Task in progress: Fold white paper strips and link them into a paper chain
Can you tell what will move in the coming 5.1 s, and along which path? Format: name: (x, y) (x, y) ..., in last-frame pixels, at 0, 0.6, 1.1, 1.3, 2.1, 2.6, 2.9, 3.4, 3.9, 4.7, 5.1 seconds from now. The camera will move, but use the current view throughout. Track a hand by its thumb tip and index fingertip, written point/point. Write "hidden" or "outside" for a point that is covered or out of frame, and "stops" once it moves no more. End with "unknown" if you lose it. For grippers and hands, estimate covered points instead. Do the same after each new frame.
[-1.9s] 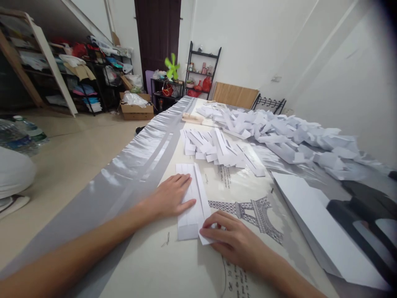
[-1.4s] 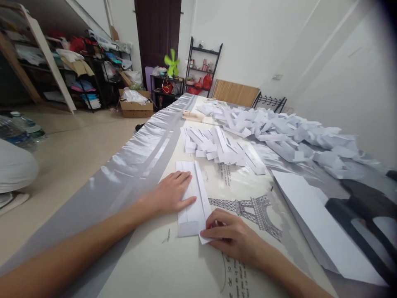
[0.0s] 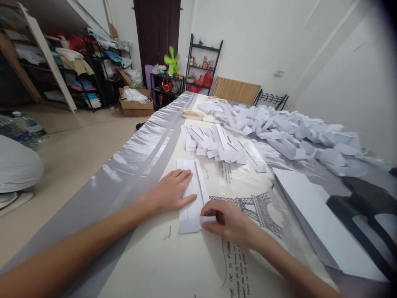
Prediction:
folded white paper strip with center seam: (187, 196) (187, 196) (187, 196) (187, 196) (187, 200) (186, 201) (187, 201) (187, 201) (187, 201) (184, 204) (182, 207)
left hand: (197, 196)/(196, 176) (197, 196)/(195, 176) (197, 196)/(195, 176) (197, 196)/(195, 176) (205, 225)/(207, 219) (205, 225)/(206, 218) (205, 226)/(207, 218) (206, 223)/(207, 218) (202, 220)/(207, 221) (204, 225)/(210, 230) (197, 230)/(215, 233)
right hand: (207, 224)/(204, 224) (204, 231)/(202, 224) (205, 229)/(201, 223) (203, 230)/(206, 219) (202, 227)/(220, 219) (217, 222)/(221, 229) (218, 220)/(222, 228) (220, 220)/(223, 227) (220, 219)/(224, 226) (219, 215)/(223, 224) (216, 211)/(219, 221)

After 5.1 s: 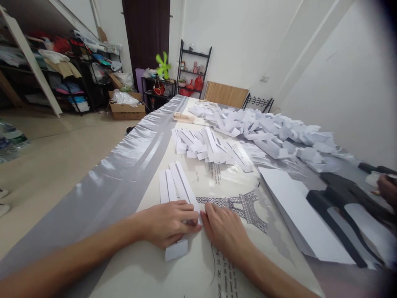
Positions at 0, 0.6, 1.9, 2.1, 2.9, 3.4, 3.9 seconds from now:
folded white paper strip: (187, 192) (184, 194) (178, 196) (178, 196) (191, 190) (188, 198) (190, 191)
folded white paper strip with center seam: (171, 210) (166, 215) (162, 221) (162, 221) (164, 217) (167, 210) (166, 210)
left hand: (186, 232)/(203, 234) (182, 236)/(199, 239) (183, 236)/(200, 235) (182, 236)/(199, 237) (187, 230)/(208, 217) (193, 226)/(202, 223) (190, 225)/(201, 218)
right hand: (206, 212)/(209, 222) (205, 217)/(211, 221) (207, 217)/(211, 223) (209, 214)/(212, 220) (210, 209)/(210, 210) (206, 208)/(210, 212) (207, 208)/(199, 208)

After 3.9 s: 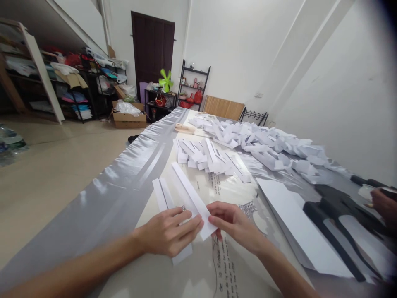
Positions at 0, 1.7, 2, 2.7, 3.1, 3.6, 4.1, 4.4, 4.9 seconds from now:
folded white paper strip with center seam: (171, 218) (166, 213) (165, 213) (165, 213) (165, 213) (161, 210) (161, 210) (159, 207) (158, 206)
long white paper sheet: (295, 221) hidden hidden (283, 214) (223, 215) (216, 228) (216, 229) (210, 240) (201, 239)
left hand: (193, 233)/(204, 227) (177, 199)/(173, 195) (176, 199)/(171, 198) (174, 199)/(171, 199) (175, 197)/(177, 192) (183, 211)/(189, 204) (181, 210)/(191, 203) (179, 208)/(187, 205) (175, 206)/(181, 205)

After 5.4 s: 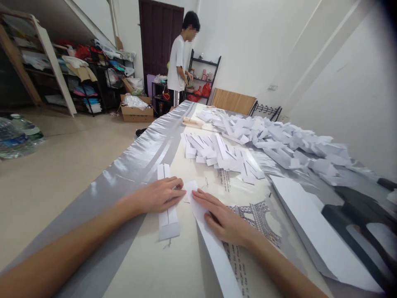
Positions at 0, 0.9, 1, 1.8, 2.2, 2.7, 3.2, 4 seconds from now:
folded white paper strip with center seam: (166, 199) (166, 199) (166, 199) (166, 199) (171, 203) (171, 203) (175, 205) (175, 205)
left hand: (181, 197)/(186, 198) (182, 197)/(181, 202) (183, 198)/(182, 202) (183, 199)/(182, 201) (196, 204)/(192, 196) (199, 210)/(194, 195) (200, 209)/(194, 194) (200, 210)/(200, 191)
right hand: (208, 215)/(193, 196) (209, 216)/(190, 199) (209, 216)/(190, 199) (208, 217)/(189, 198) (206, 218)/(189, 199) (211, 230)/(205, 212) (218, 237)/(205, 219) (226, 239)/(207, 221)

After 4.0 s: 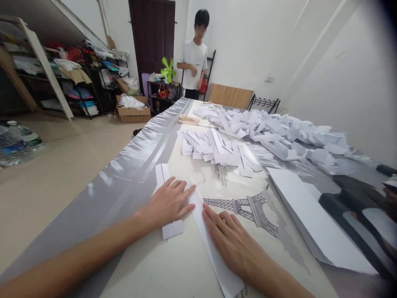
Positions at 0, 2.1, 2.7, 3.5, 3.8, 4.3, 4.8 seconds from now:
long white paper sheet: (210, 233) (208, 231) (205, 223) (204, 224) (204, 223) (205, 222) (217, 215)
left hand: (196, 205)/(196, 187) (201, 205)/(199, 183) (201, 204)/(198, 183) (198, 205)/(198, 186) (198, 205)/(197, 186) (196, 202)/(200, 189) (193, 196)/(197, 199)
right hand: (222, 232)/(203, 215) (228, 242)/(213, 235) (205, 202)/(195, 196) (208, 215)/(209, 221) (208, 220)/(210, 227) (205, 222)/(199, 206) (221, 210)/(211, 206)

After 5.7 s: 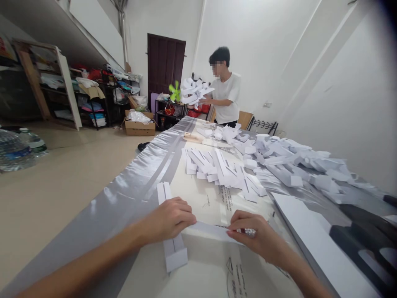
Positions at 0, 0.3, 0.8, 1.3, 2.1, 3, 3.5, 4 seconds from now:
long white paper sheet: (217, 233) (211, 220) (209, 220) (205, 221) (199, 251) (231, 261) (231, 264) (233, 259)
left hand: (197, 220)/(189, 232) (190, 210)/(186, 219) (191, 215)/(189, 223) (189, 213)/(184, 224) (200, 243)/(182, 251) (201, 234)/(209, 232) (201, 236)/(207, 232) (196, 227)/(202, 222)
right hand: (229, 231)/(231, 242) (241, 221)/(240, 230) (239, 215)/(239, 226) (243, 213)/(250, 230) (240, 205)/(238, 216) (217, 223)/(208, 213) (220, 231)/(211, 224) (223, 227)/(215, 216)

